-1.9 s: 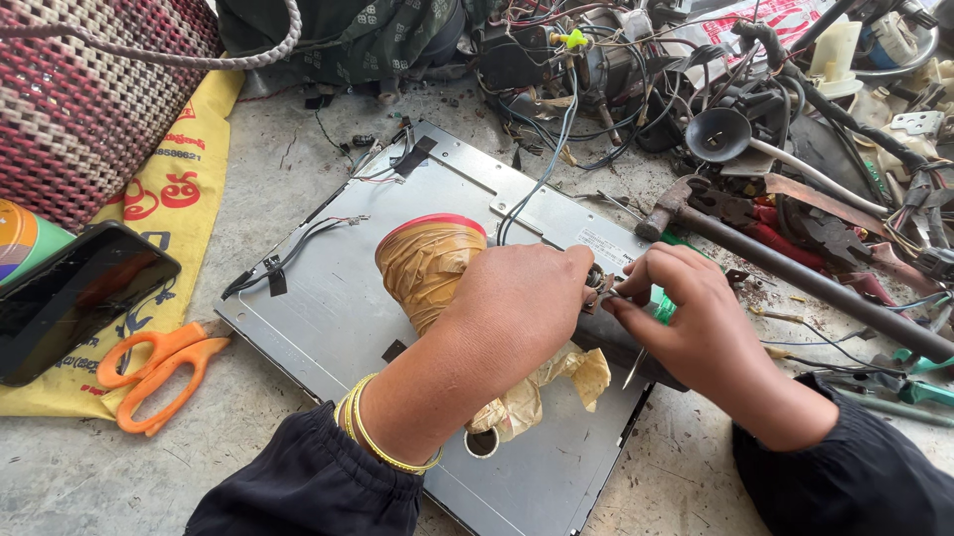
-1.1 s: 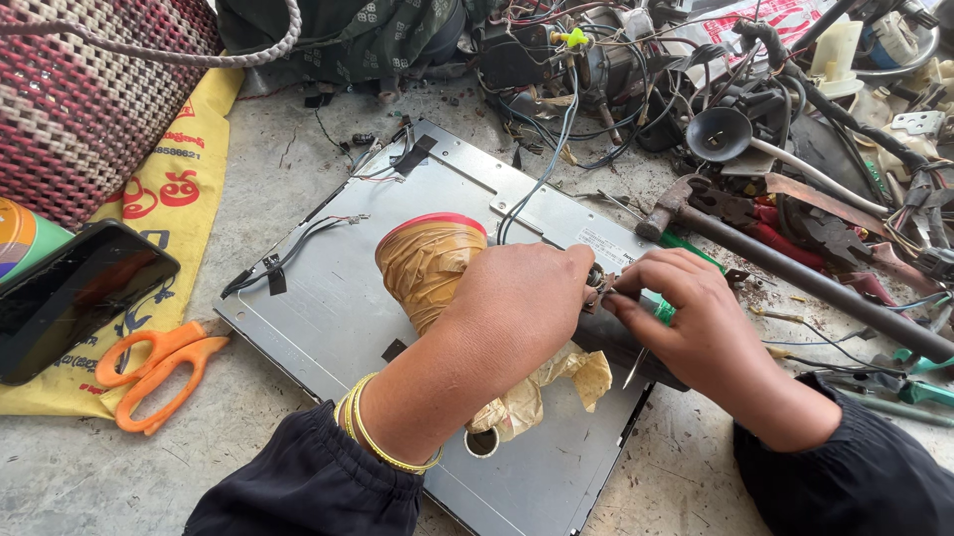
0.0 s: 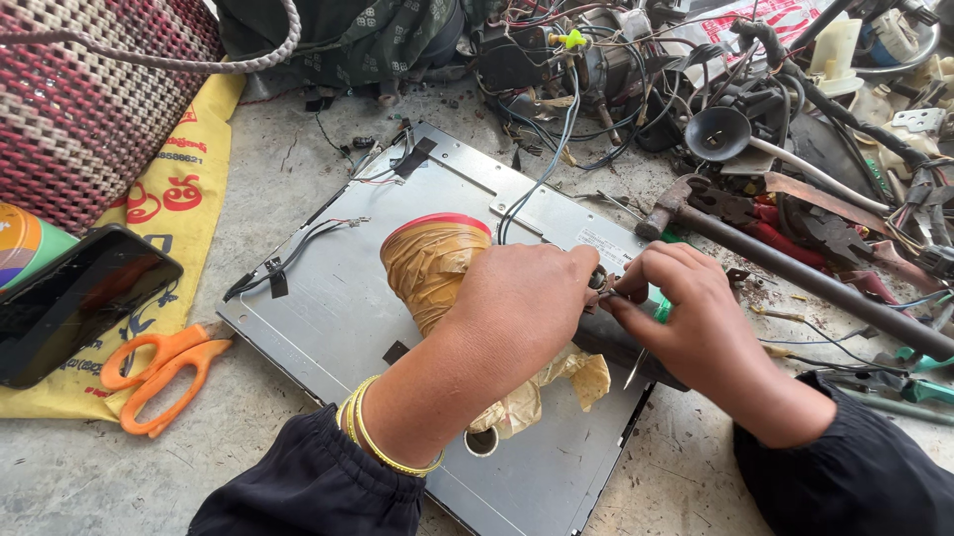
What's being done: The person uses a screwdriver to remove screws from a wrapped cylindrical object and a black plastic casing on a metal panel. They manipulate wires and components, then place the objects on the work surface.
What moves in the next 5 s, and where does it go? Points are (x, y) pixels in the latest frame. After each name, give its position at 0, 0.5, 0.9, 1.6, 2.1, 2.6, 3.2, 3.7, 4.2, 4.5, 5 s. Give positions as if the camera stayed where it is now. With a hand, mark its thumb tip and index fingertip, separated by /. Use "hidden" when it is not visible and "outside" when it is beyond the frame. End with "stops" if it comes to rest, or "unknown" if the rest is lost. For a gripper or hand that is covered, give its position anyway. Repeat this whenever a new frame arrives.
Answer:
left hand: (584, 297)/(564, 282) (593, 295)/(573, 281) (589, 296)/(568, 280) (595, 279)/(591, 268) (590, 274)/(591, 264) (569, 298)/(566, 277) (598, 307)/(604, 247) (608, 277)/(586, 259) (608, 270)/(581, 279) (605, 266)/(586, 274) (608, 267)/(589, 270)
right hand: (613, 306)/(631, 298) (615, 302)/(628, 294) (610, 303)/(631, 298) (614, 307)/(632, 299) (610, 297)/(616, 289) (610, 302)/(613, 291) (609, 302)/(608, 288) (614, 300)/(615, 289) (616, 301)/(613, 281) (611, 303)/(627, 286) (617, 295)/(625, 291)

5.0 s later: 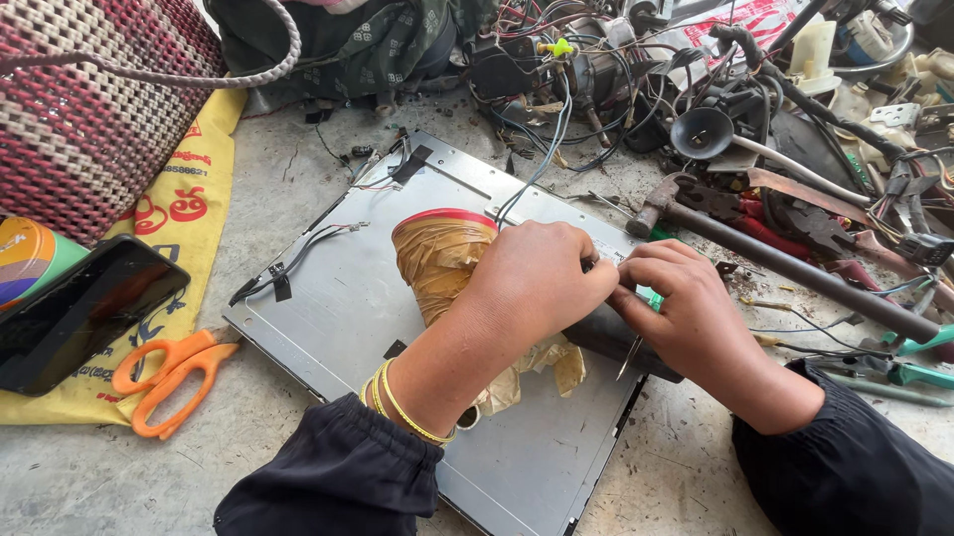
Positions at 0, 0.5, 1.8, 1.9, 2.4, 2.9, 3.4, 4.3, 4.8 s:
left hand: (603, 264)/(584, 269) (585, 294)/(594, 265) stops

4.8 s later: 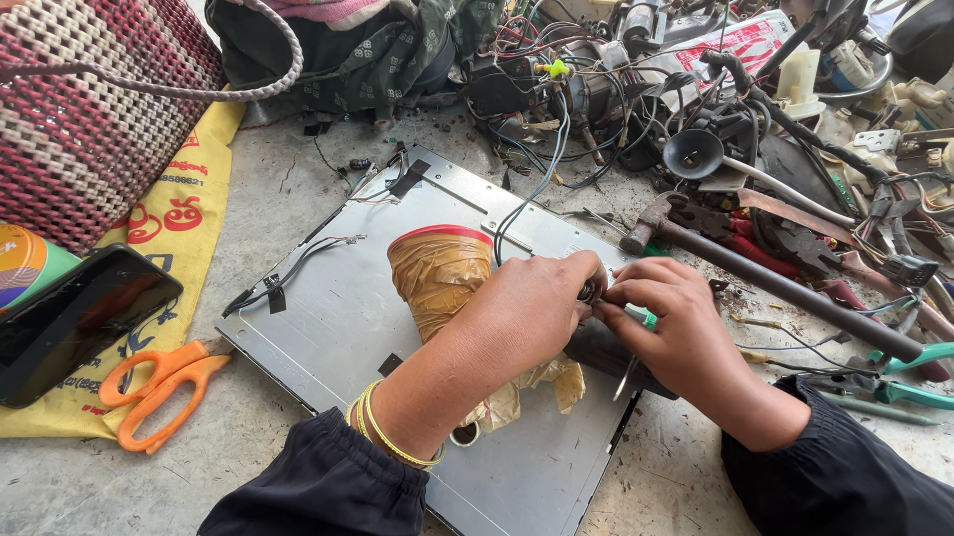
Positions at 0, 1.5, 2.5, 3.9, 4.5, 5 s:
tape-wrapped funnel with red rim and pipe: (441, 287) (443, 285) (498, 278) (518, 271) (512, 273) (506, 274)
left hand: (587, 310)/(586, 282) (585, 310)/(584, 285) (638, 289)/(631, 274) (660, 289)/(653, 264) (649, 283)/(643, 268) (636, 286)/(632, 269)
right hand: (605, 312)/(609, 301) (607, 316)/(619, 306) (658, 302)/(647, 291) (682, 294)/(674, 284) (678, 295)/(664, 290) (658, 297)/(668, 280)

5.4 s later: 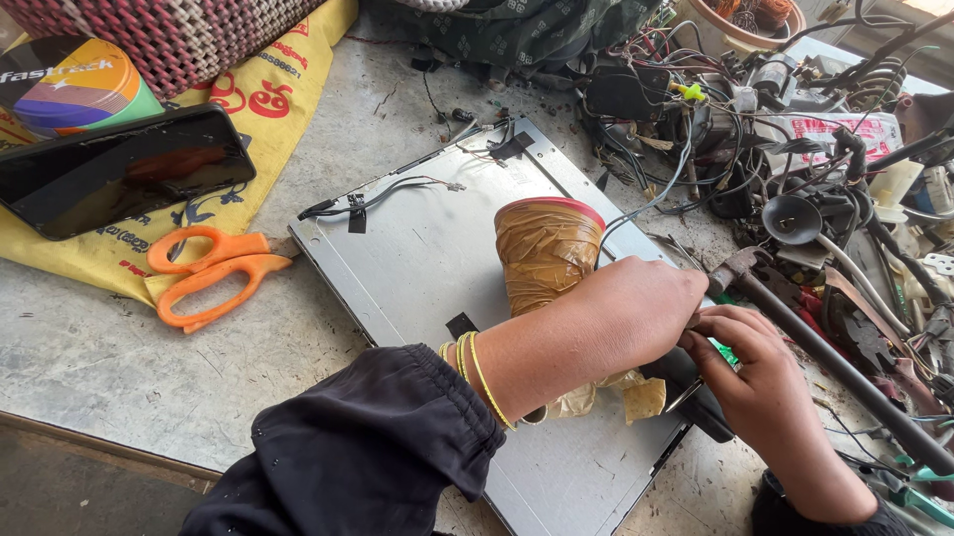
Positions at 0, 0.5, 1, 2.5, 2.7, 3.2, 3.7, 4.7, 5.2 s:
tape-wrapped funnel with red rim and pipe: (547, 268) (537, 265) (531, 266) (517, 264) (516, 264) (513, 264) stops
left hand: (677, 328)/(672, 306) (672, 320)/(664, 301) (661, 324)/(665, 304) (654, 323)/(654, 306) (649, 321)/(653, 303) (646, 324)/(651, 306) (642, 332)/(645, 308) (641, 328)/(644, 307) (634, 323)/(639, 305)
right hand: (690, 343)/(690, 327) (685, 339)/(677, 330) (670, 344)/(687, 335) (669, 341)/(677, 331) (662, 340)/(684, 330) (660, 342)/(679, 335) (655, 344)/(672, 329) (665, 338)/(666, 326) (662, 337)/(676, 329)

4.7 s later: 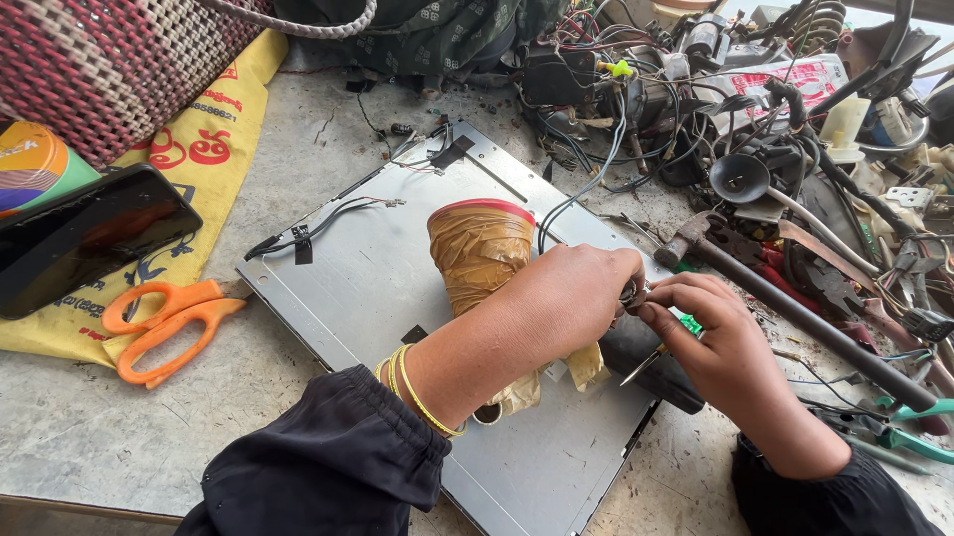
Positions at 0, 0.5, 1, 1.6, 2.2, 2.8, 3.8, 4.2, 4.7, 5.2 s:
tape-wrapped funnel with red rim and pipe: (480, 265) (476, 265) (464, 265) (413, 270) (413, 264) (435, 224) (423, 211) (478, 224) (490, 183) (541, 126)
left hand: (618, 309)/(619, 288) (611, 306)/(614, 287) (601, 302)/(603, 269) (602, 273)/(597, 233) (597, 299)/(571, 185) (540, 321)/(554, 270) (383, 180)/(388, 139) (570, 335)/(561, 282) (539, 273)/(569, 228) (554, 297)/(569, 280)
right hand: (644, 315)/(644, 303) (640, 316)/(652, 305) (636, 316)/(635, 299) (651, 293)/(662, 263) (626, 307)/(632, 265) (666, 341)/(644, 302) (642, 313)/(634, 281) (601, 319)/(609, 277) (612, 304)/(616, 295) (615, 339)/(608, 315)

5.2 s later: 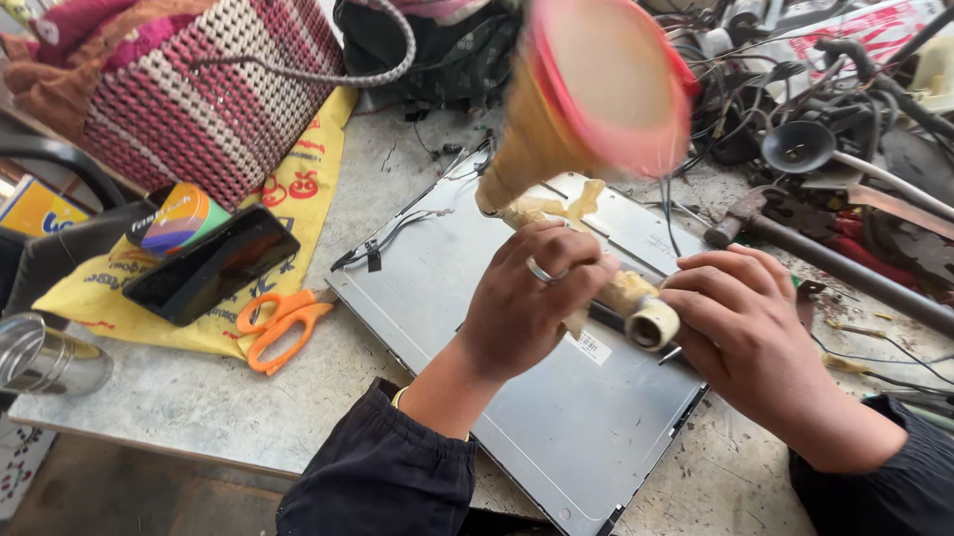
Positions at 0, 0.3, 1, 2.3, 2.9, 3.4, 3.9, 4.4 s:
tape-wrapped funnel with red rim and pipe: (574, 127) (631, 208) (629, 184) (522, 175) (611, 261) (602, 259) (471, 189) (526, 220)
left hand: (597, 285)/(608, 267) (612, 292)/(616, 290) (640, 299)/(651, 274) (552, 212)/(497, 145) (609, 268)/(564, 195) (604, 276)/(554, 195) (520, 216)/(500, 181) (541, 234)/(561, 210)
right hand: (671, 325)/(661, 301) (697, 330)/(689, 307) (716, 310)/(711, 293) (728, 274)/(729, 254) (718, 276)/(731, 240) (720, 271)/(737, 224) (619, 332)/(654, 254) (641, 339)/(655, 287)

